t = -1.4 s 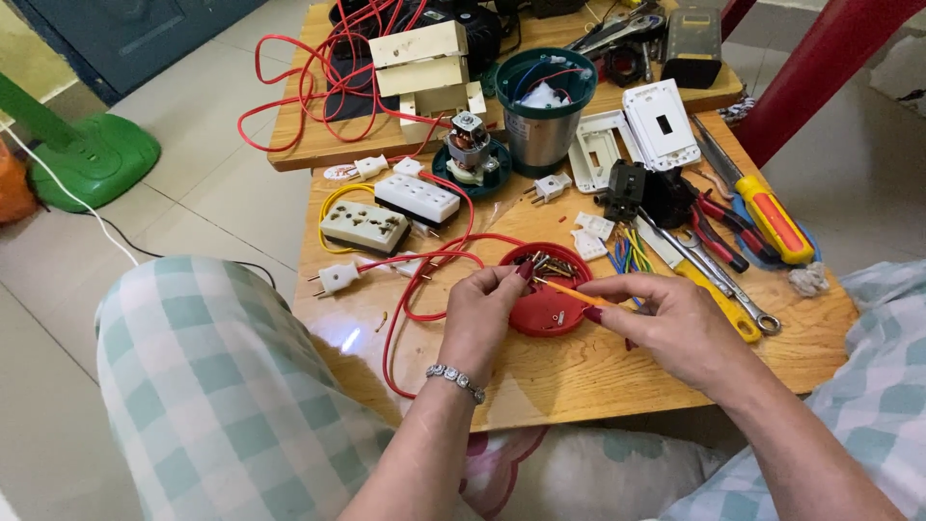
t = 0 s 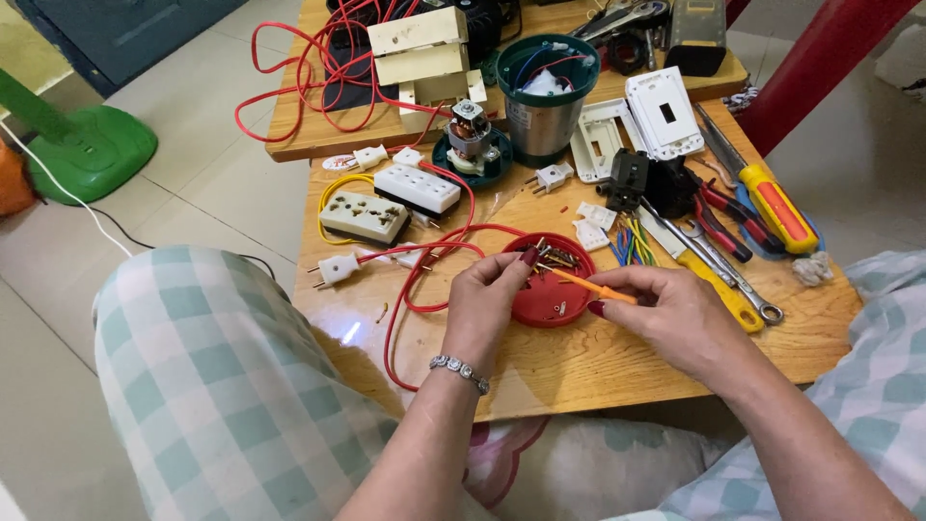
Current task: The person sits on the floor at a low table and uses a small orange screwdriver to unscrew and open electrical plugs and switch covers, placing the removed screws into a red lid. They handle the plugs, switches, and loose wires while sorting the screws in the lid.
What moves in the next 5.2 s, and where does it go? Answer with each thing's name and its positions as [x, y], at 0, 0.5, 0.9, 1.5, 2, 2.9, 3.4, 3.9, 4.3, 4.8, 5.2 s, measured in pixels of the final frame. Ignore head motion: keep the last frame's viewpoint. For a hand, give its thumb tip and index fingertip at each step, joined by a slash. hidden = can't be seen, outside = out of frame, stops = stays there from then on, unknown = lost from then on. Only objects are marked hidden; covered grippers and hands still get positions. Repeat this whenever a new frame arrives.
right hand: [611, 320]/[595, 292] [604, 314]/[607, 289] [600, 314]/[597, 305] [599, 325]/[600, 298] [595, 316]/[598, 301] [602, 305]/[594, 317] [600, 307]/[599, 311] [601, 309]/[600, 305] [603, 311]/[587, 299] [602, 314]/[586, 305] [625, 300]/[610, 290]

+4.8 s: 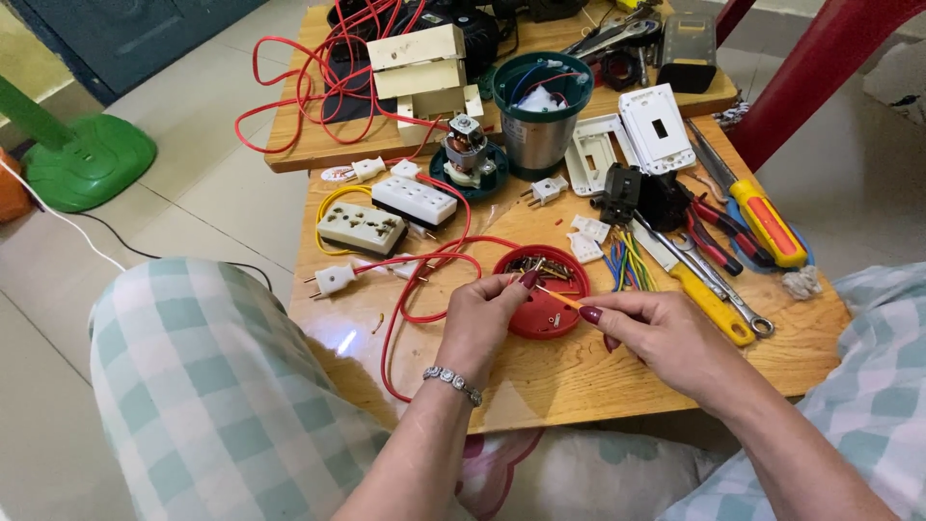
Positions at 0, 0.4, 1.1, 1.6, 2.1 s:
small orange screwdriver: [570, 302] [587, 284] [590, 281] [590, 285] [620, 260]
small metal plug pin: [534, 269] [527, 264] [548, 323] [548, 323] hidden
left hand: [534, 286]/[536, 286] [519, 282]/[523, 279] [536, 310]/[535, 302] [512, 286]/[520, 263] [566, 307]/[589, 282]
right hand: [600, 321]/[584, 313] [622, 308]/[607, 298] [616, 305]/[607, 298] [614, 307]/[606, 302] [615, 285]/[611, 304]

